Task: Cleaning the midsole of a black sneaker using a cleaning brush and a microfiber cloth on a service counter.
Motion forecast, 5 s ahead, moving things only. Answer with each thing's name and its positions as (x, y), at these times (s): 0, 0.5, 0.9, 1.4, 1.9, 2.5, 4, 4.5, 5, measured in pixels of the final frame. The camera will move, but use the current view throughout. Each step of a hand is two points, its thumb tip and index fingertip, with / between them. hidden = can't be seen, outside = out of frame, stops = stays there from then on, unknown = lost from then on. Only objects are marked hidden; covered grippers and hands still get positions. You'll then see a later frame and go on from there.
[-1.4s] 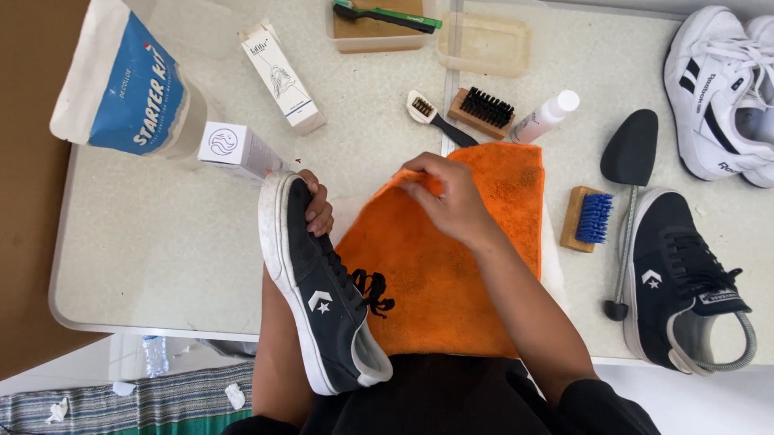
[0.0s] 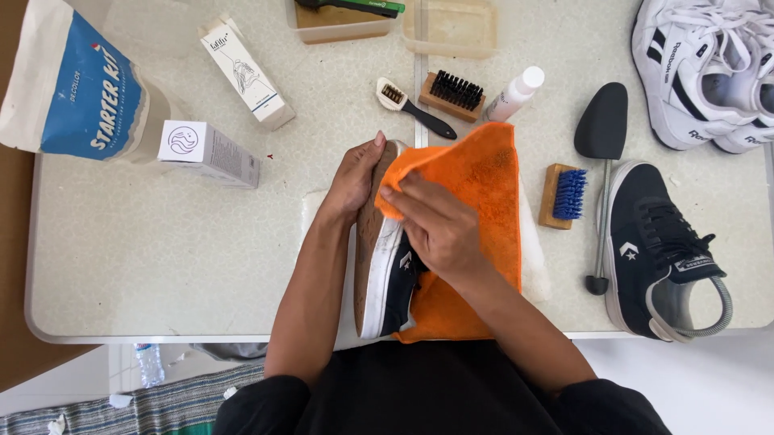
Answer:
black Converse sneaker: (385, 248) (384, 238) (381, 243) (383, 221) (385, 240) (381, 250) (368, 256) (366, 248) (299, 265)
orange microfiber cloth: (466, 205) (455, 257) (452, 260) (454, 245) (451, 257) (457, 262) (448, 263) (448, 263) (441, 233)
left hand: (379, 138)/(390, 167) (366, 131)/(388, 156) (369, 130)/(386, 162) (372, 134)/(388, 162) (366, 136)/(387, 163) (368, 142)/(383, 166) (333, 132)/(366, 166) (321, 129)/(351, 158) (278, 169)/(297, 168)
right hand: (394, 208)/(382, 192) (464, 205)/(452, 192) (406, 188)/(393, 170) (367, 287)/(365, 284) (482, 190)/(474, 189) (381, 183)/(375, 173) (393, 185)/(414, 128) (366, 283)/(361, 209) (379, 263)/(372, 264)

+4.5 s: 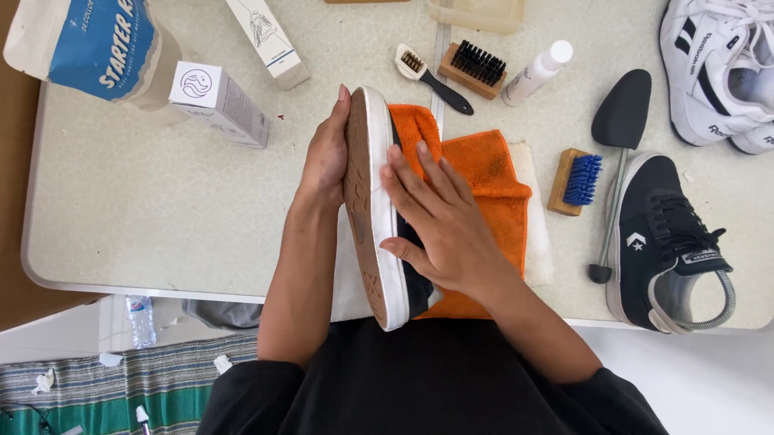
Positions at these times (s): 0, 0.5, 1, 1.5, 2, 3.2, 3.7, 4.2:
black Converse sneaker: (380, 211) (306, 229) (287, 246) (282, 248) (294, 250) (300, 253) (355, 237) (485, 239)
orange microfiber cloth: (481, 199) (456, 206) (443, 212) (438, 213) (431, 219) (448, 189) (480, 191) (480, 191)
wooden brush with blue bristles: (574, 181) (574, 181) (574, 181) (574, 181) (574, 181) (574, 181) (574, 181) (591, 179)
left hand: (344, 85)/(370, 121) (292, 129)/(312, 129) (282, 150)/(293, 148) (279, 150)/(288, 150) (292, 154)/(305, 154) (300, 148)/(314, 152) (364, 108)/(384, 117) (493, 115)/(528, 146)
right hand: (378, 244)/(380, 169) (390, 230)/(383, 231) (365, 230)/(370, 234) (363, 262)/(361, 251) (442, 130)/(439, 110) (351, 205)/(360, 214) (530, 181)/(564, 166) (560, 192)/(626, 176)

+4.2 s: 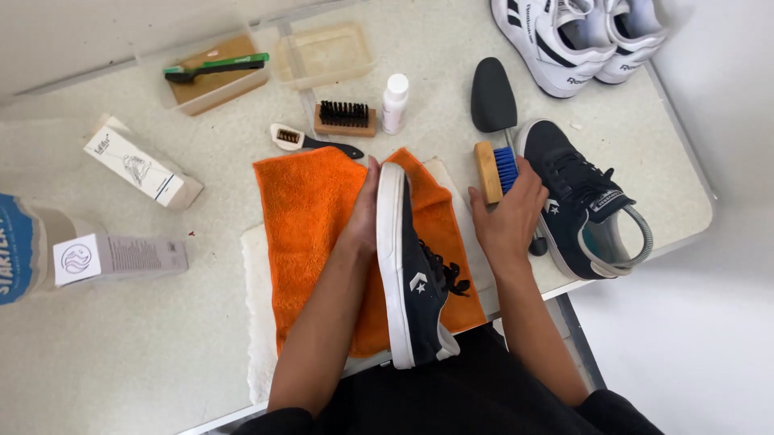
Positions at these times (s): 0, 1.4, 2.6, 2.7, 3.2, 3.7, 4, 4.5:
black Converse sneaker: (411, 268) (350, 263) (366, 278) (368, 274) (363, 271) (361, 253) (346, 253) (342, 259)
wooden brush with blue bristles: (496, 170) (449, 214) (334, 160) (335, 152) (329, 198) (323, 140) (325, 135) (306, 195)
left hand: (373, 157)/(416, 171) (293, 182)/(346, 186) (296, 188)/(322, 205) (294, 189)/(321, 206) (290, 212)/(318, 224) (298, 219)/(327, 228) (311, 168)/(346, 180) (309, 160)/(347, 167)
right hand: (475, 192)/(519, 159) (449, 247)/(434, 193) (316, 193)/(308, 142) (317, 173)/(318, 129) (314, 239)/(296, 184) (297, 163)/(298, 120) (301, 158)/(297, 113) (291, 237)/(272, 187)

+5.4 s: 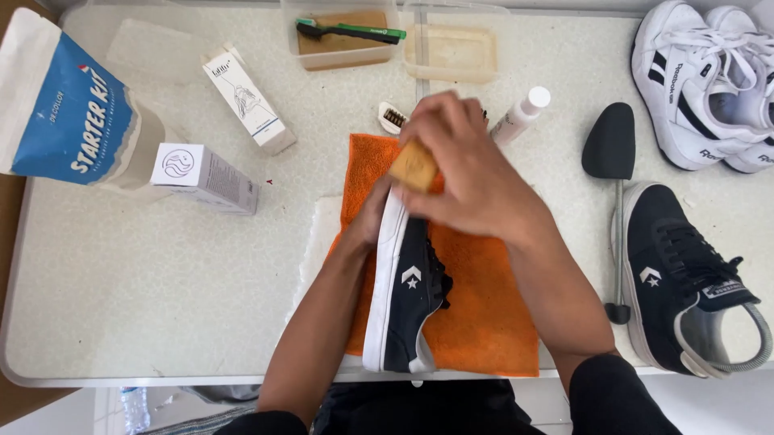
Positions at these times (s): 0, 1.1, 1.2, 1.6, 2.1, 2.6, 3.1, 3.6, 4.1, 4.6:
wooden brush with blue bristles: (415, 166) (424, 163) (430, 138) (428, 139) (422, 173) (430, 151) (432, 157) (413, 164) (426, 191) (431, 144)
right hand: (390, 193)/(403, 144) (411, 198)/(400, 161) (418, 147)/(419, 132) (411, 158)/(414, 129) (407, 213)/(398, 174) (409, 184)/(414, 139) (416, 192)/(415, 147) (390, 190)/(404, 148) (410, 234)/(401, 191) (419, 165)/(415, 136)

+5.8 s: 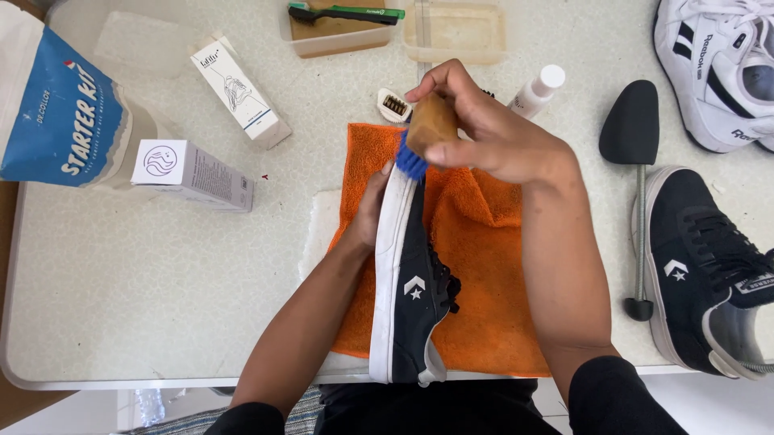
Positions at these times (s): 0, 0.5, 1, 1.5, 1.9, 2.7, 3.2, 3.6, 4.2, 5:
wooden brush with blue bristles: (426, 135) (431, 132) (434, 159) (435, 126) (438, 121) (410, 211) (433, 183) (426, 201) outside outside
left hand: (388, 168)/(413, 197) (387, 164)/(411, 185) (389, 162)/(422, 170) (387, 168)/(429, 169) (395, 162)/(425, 178) (401, 163)/(432, 171) (398, 161)/(427, 178) (398, 151)/(430, 183) (398, 164)/(416, 198) (398, 160)/(408, 195)
right hand: (427, 154)/(413, 100) (437, 142)/(432, 114) (438, 209)/(442, 121) (409, 175)/(454, 90) (411, 178)/(434, 92) (399, 265)/(393, 194) (416, 219)/(432, 156) (411, 246)/(425, 155) outside outside

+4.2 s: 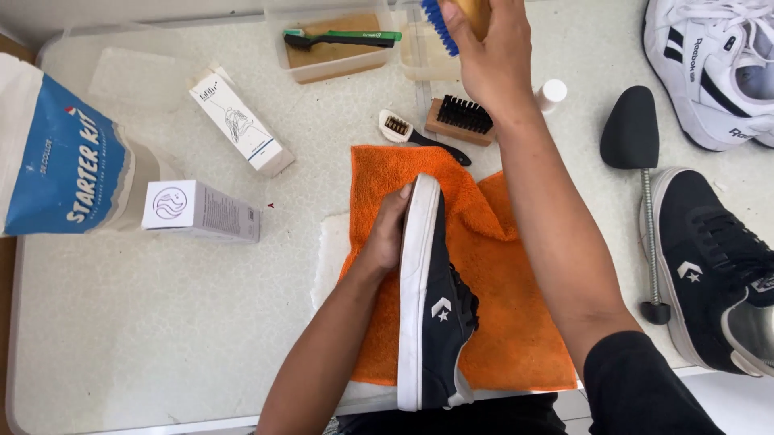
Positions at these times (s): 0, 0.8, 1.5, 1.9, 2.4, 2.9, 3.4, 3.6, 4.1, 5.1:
black Converse sneaker: (432, 296) (428, 288) (431, 297) (431, 307) (429, 297) (428, 300) (428, 302) (430, 299) (427, 313) (426, 303)
wooden brush with blue bristles: (457, 18) (435, 11) (437, 197) (433, 248) (448, 203) (446, 229) (440, 239) (449, 185) (432, 260) (442, 240)
left hand: (410, 185)/(430, 218) (411, 183)/(422, 216) (409, 185)/(433, 202) (411, 196)/(450, 186) (407, 188)/(426, 212) (407, 187)/(441, 208) (406, 186)/(442, 200) (407, 186)/(424, 214) (406, 189)/(443, 203) (405, 185)/(450, 188)
right hand: (448, 2)/outside (421, 19)/outside (423, 230)/(415, 179) (421, 280)/(402, 253) (434, 234)/(426, 193) (434, 255)/(430, 223) (429, 253)/(421, 233) (434, 214)/(426, 171) (440, 334)/(401, 266) (431, 292)/(412, 246)

